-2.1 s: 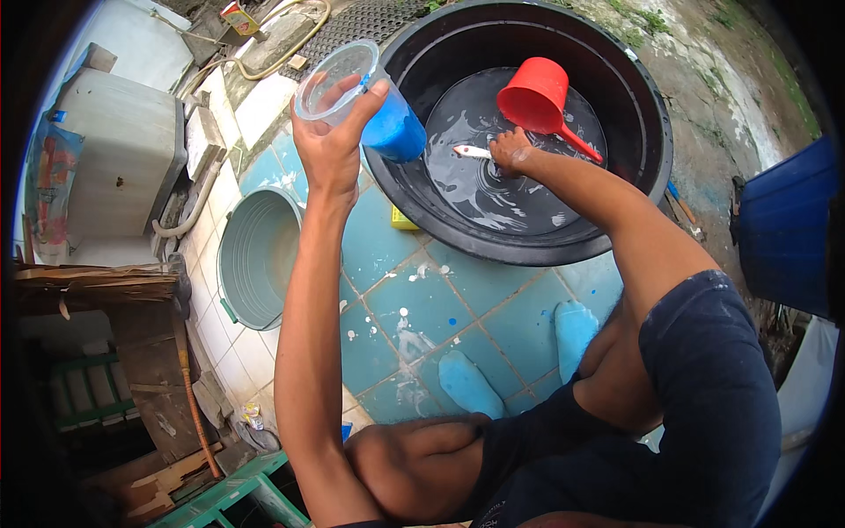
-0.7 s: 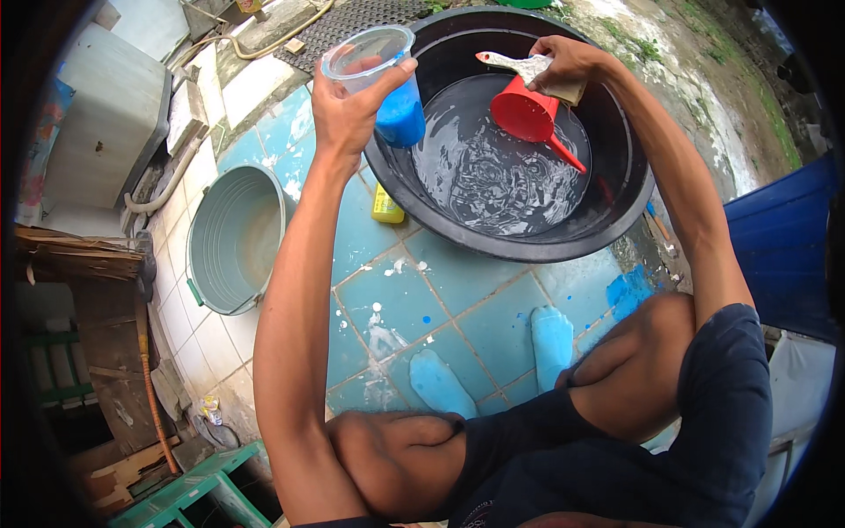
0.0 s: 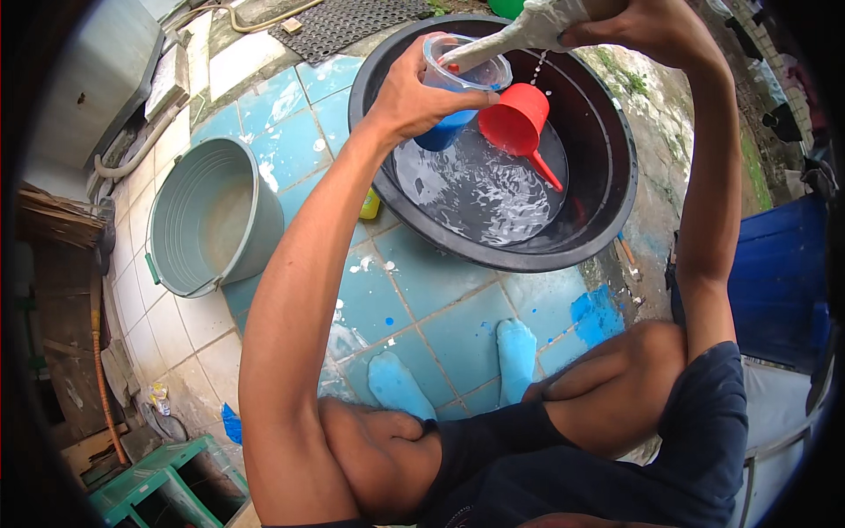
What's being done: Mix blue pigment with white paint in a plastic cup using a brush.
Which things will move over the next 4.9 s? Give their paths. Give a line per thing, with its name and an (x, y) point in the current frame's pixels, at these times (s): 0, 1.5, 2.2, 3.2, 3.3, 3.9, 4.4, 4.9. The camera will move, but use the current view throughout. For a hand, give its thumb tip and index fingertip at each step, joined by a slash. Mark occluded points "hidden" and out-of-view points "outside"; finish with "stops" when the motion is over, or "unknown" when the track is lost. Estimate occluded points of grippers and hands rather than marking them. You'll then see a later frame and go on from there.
clear plastic cup of blue paint: (456, 90) (454, 100) (448, 105) (468, 113) (474, 116) (467, 122) (459, 126) (461, 119)
paint-crusted paintbrush: (535, 26) (459, 61) (461, 61) (473, 82) (475, 83) (475, 76) (469, 76) (461, 80)
left hand: (490, 105)/(457, 42) (493, 112)/(469, 51) (487, 114)/(466, 53) (497, 126)/(475, 65) (504, 129)/(479, 67) (496, 130)/(476, 68) (488, 129)/(474, 74) (488, 123)/(471, 67)
right hand: (571, 39)/outside (472, 68)/(468, 47) (466, 59)/(462, 41) (490, 79)/(487, 62) (489, 83)/(487, 67) (482, 70)/(487, 56) (477, 68)/(479, 54) (471, 82)/(471, 63)

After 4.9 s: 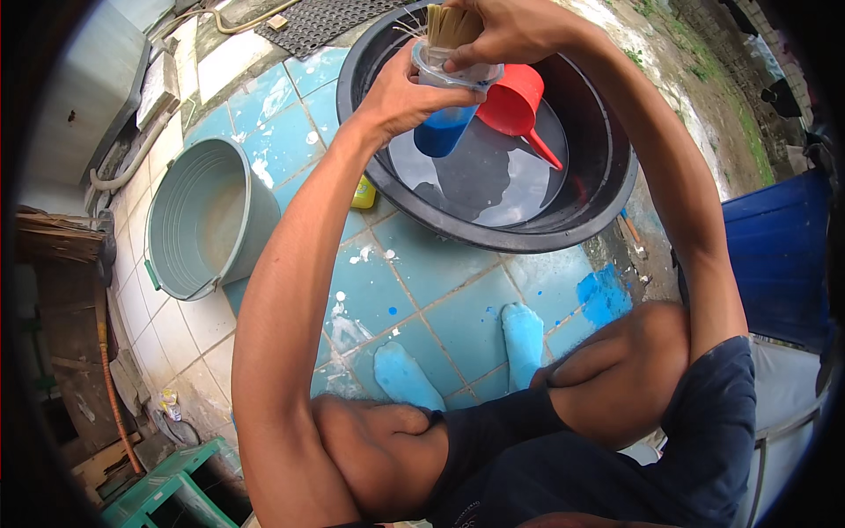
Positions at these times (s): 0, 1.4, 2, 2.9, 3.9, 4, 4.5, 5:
clear plastic cup of blue paint: (450, 99) (432, 92) (418, 85) (475, 52) (487, 70) (490, 73) (496, 78) (490, 76)
paint-crusted paintbrush: (448, 59) (443, 51) (470, 10) outside outside (510, 2) (510, 14) (513, 30)
left hand: (478, 101)/(458, 47) (467, 95)/(439, 42) (438, 78)/(434, 29) (506, 43)/outside (528, 74)/(507, 26) (532, 72)/(512, 27) (537, 81)/(517, 32) (530, 98)/(505, 31)
right hand: (457, 61)/(456, 42) (445, 49)/(446, 34) outside outside outside outside outside (502, 13)/outside

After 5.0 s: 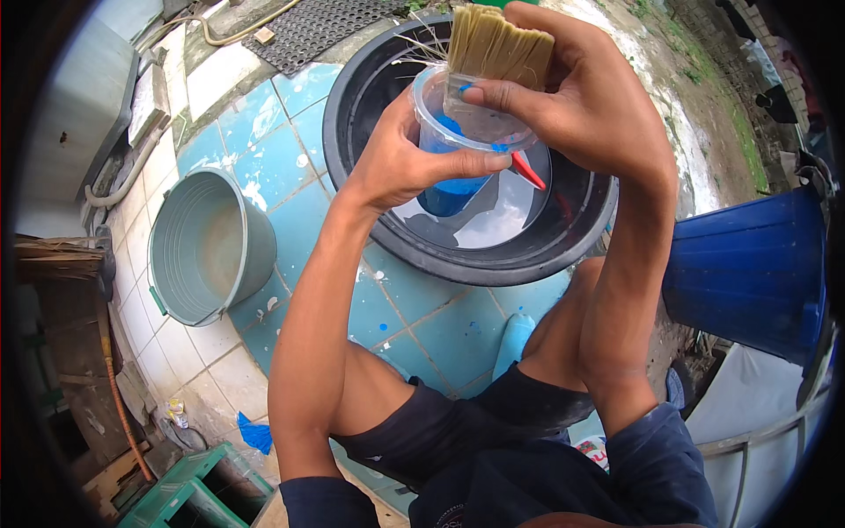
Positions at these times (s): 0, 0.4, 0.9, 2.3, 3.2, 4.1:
clear plastic cup of blue paint: (465, 143) (448, 140) (432, 138) (442, 135) (446, 152) (460, 173)
paint-crusted paintbrush: (486, 108) (461, 100) (448, 102) (458, 102) (518, 67) (500, 86)
left hand: (500, 173)/(483, 86) (491, 159)/(464, 81) (481, 158)/(453, 81) (488, 156)/(463, 84) (483, 156)/(465, 91) (476, 161)/(485, 103)
right hand: (474, 94)/(474, 43) (455, 87)/(463, 51) (441, 95)/(450, 63) (461, 104)/(470, 71) (515, 7)/outside (469, 73)/(493, 15)

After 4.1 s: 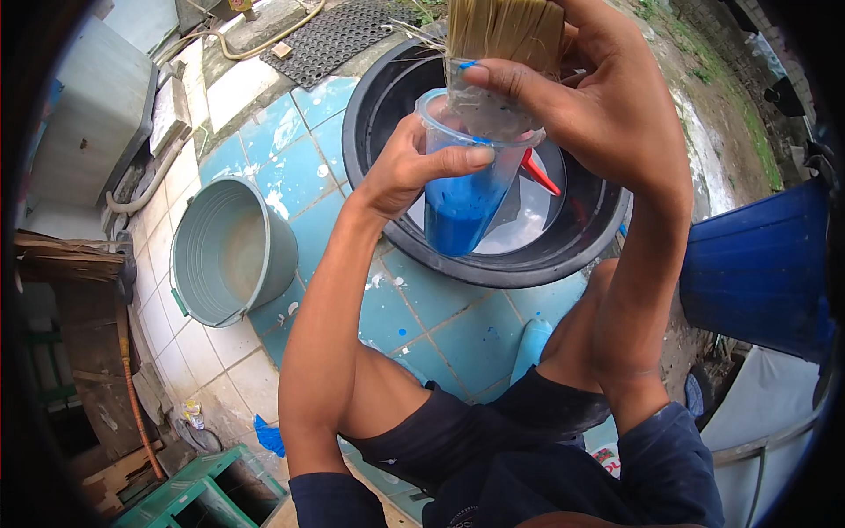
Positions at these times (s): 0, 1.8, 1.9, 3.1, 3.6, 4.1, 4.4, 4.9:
clear plastic cup of blue paint: (470, 174) (427, 160) (427, 163) (422, 167) (420, 163) (409, 160) (402, 160) (355, 259)
paint-crusted paintbrush: (496, 90) (456, 53) (458, 58) (452, 54) (442, 58) (414, 97) (397, 115) (342, 246)
left hand: (483, 162)/(492, 109) (419, 175)/(450, 89) (419, 174)/(449, 88) (418, 171)/(424, 86) (416, 165)/(423, 87) (402, 156)/(413, 85) (408, 173)/(400, 101) (401, 284)/(340, 208)
right hand: (467, 79)/(486, 26) (436, 1)/outside (437, 15)/outside (442, 9)/outside (437, 10)/outside (455, 96)/(440, 63) (432, 131)/(425, 72) (376, 256)/(356, 238)

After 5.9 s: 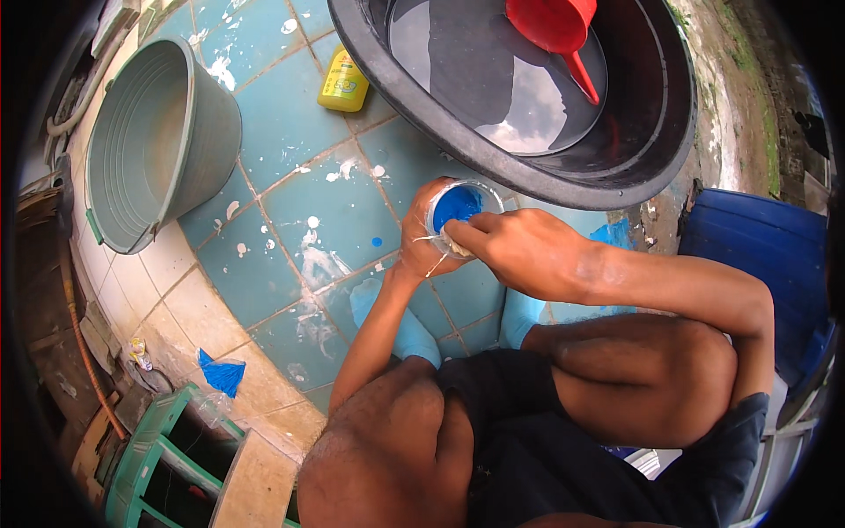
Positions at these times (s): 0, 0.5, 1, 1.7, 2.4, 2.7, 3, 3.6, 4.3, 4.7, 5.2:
clear plastic cup of blue paint: (462, 215) (464, 224) (402, 215) (357, 200) (328, 213) (328, 213) (328, 213) (328, 213) (328, 213) (346, 202) (349, 205)
paint-crusted paintbrush: (457, 242) (455, 229) (385, 208) (341, 185) (417, 162) (410, 150) (400, 147) (369, 104) (352, 169) (336, 216) (313, 238)
left hand: (480, 245)/(449, 185) (477, 241)/(456, 193) (430, 230)/(391, 190) (396, 216)/(332, 176) (360, 235)/(297, 193) (351, 216)/(332, 192) (351, 216)/(330, 190) (371, 218)/(334, 204) (342, 251)/(293, 245) (397, 247)/(311, 193) (390, 225)/(328, 188)
right hand: (493, 254)/(471, 231) (499, 249)/(473, 224) (424, 228)/(400, 204) (355, 189)/(350, 164) (434, 147)/(438, 131) (425, 132)/(431, 117) (412, 136)/(421, 110) (341, 139)/(344, 102) (406, 185)/(374, 141) (400, 209)/(365, 183) (355, 234)/(347, 229)

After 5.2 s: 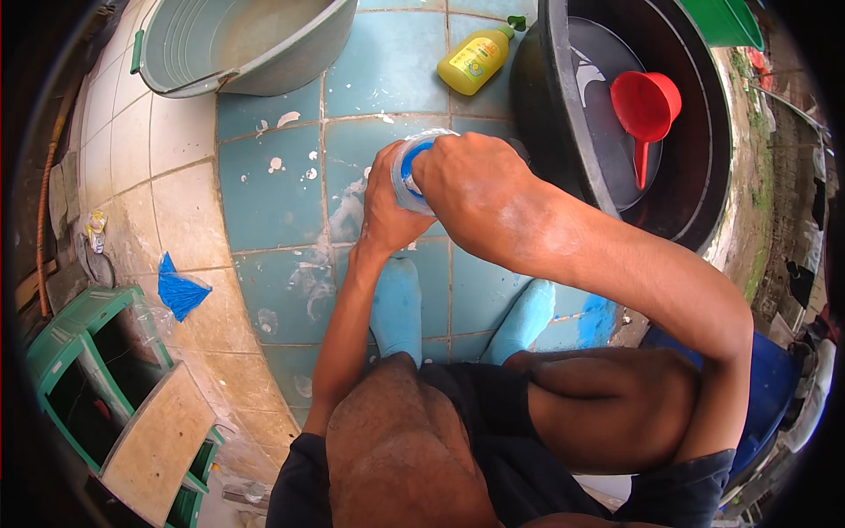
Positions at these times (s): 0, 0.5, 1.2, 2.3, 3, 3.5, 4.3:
clear plastic cup of blue paint: (425, 172) (441, 171) (434, 176) (446, 175) stops
paint-crusted paintbrush: (413, 182) (437, 167) hidden (469, 144) (484, 149) (460, 174) (461, 189)
left hand: (447, 209)/(411, 145) (456, 201)/(424, 144) (458, 201)/(426, 143) (467, 200)/(440, 145) (470, 201)/(435, 145) (475, 197)/(435, 143) (476, 197)/(433, 150)
right hand: (461, 201)/(456, 192) (479, 193)/(461, 181) (452, 162)/(454, 141) (488, 117)/(503, 95) (515, 109)/(532, 105) (479, 199)/(489, 168) (488, 209)/(501, 177)

